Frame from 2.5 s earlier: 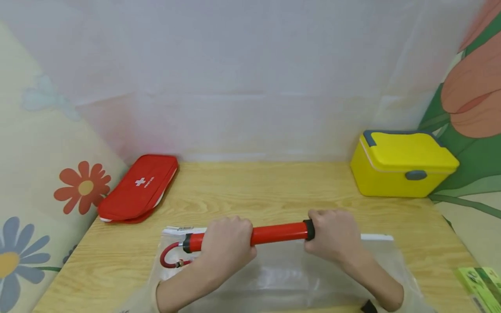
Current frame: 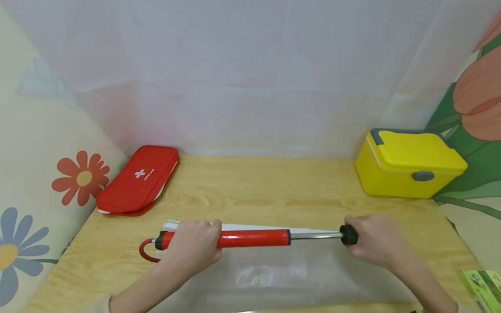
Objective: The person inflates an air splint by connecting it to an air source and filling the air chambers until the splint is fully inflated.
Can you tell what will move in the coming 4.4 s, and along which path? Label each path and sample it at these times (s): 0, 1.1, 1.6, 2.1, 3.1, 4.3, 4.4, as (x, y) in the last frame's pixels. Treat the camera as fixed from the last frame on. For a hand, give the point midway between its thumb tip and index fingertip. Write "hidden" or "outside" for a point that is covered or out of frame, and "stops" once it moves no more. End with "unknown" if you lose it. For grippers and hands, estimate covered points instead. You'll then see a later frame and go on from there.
red hand air pump: (265, 237) (259, 225) (279, 225) (264, 215) (265, 215) (262, 221) (263, 221)
left hand: (202, 239) (198, 231) (224, 231) (202, 222) (202, 220) (198, 226) (199, 226)
right hand: (329, 236) (324, 224) (297, 223) (332, 210) (329, 211) (334, 227) (334, 227)

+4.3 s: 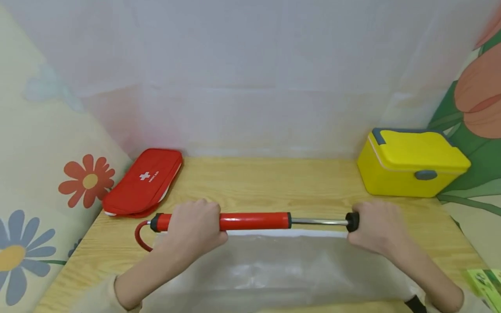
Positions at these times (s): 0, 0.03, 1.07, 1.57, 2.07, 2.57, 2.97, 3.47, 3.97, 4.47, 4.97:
red hand air pump: (265, 221) (265, 220) (266, 225) (280, 225) (263, 221) (282, 216) (269, 207) (280, 214) (280, 204) (282, 218) (276, 218)
left hand: (201, 226) (203, 226) (208, 230) (227, 232) (203, 225) (227, 222) (207, 214) (223, 219) (211, 214) (231, 224) (213, 225)
right hand: (336, 226) (336, 226) (334, 224) (300, 226) (326, 216) (302, 216) (320, 204) (302, 216) (332, 202) (299, 217) (336, 210)

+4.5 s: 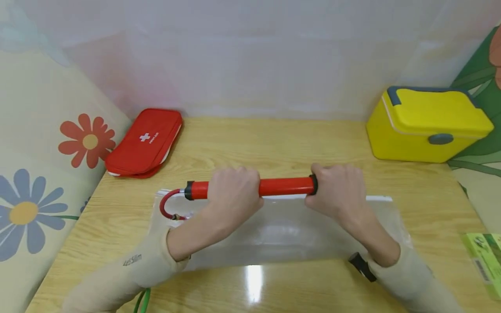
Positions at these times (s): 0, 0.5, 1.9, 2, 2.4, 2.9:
red hand air pump: (284, 186) (278, 185) (285, 179) (274, 180) (273, 190) (284, 199)
left hand: (232, 191) (214, 192) (217, 189) (208, 189) (210, 190) (221, 201)
right hand: (301, 186) (340, 179) (329, 172) (346, 172) (353, 187) (347, 180)

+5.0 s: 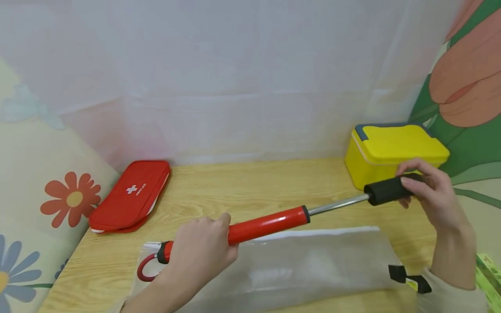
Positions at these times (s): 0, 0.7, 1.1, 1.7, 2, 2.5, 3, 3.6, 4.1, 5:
red hand air pump: (279, 222) (276, 228) (271, 225) (273, 234) (265, 223) (271, 222) (258, 216) stops
left hand: (213, 237) (224, 240) (209, 238) (224, 241) (204, 235) (213, 235) (200, 231) (216, 229) (207, 228) (204, 227)

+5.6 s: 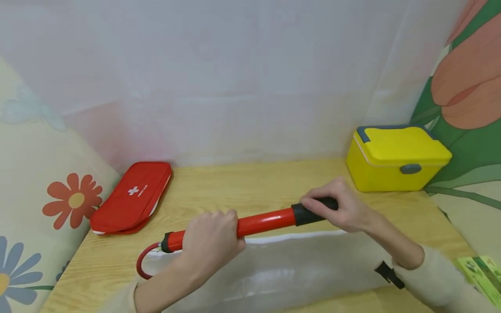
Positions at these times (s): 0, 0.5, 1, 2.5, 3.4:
left hand: (217, 230) (200, 229) (222, 228) (204, 226) unknown
right hand: (289, 206) (329, 204) (286, 210) (324, 202) unknown

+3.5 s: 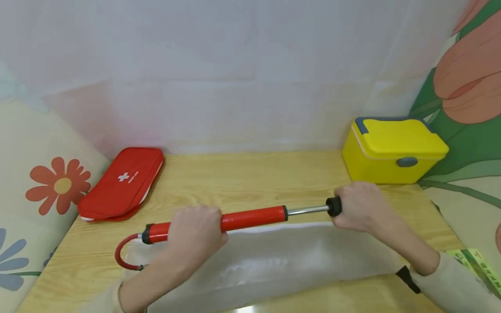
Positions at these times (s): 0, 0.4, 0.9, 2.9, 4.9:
red hand air pump: (260, 217) (271, 222) (251, 217) (245, 214) (252, 214)
left hand: (201, 228) (220, 230) (192, 230) (184, 223) (190, 225)
right hand: (322, 210) (297, 215) (321, 200) (314, 204) unknown

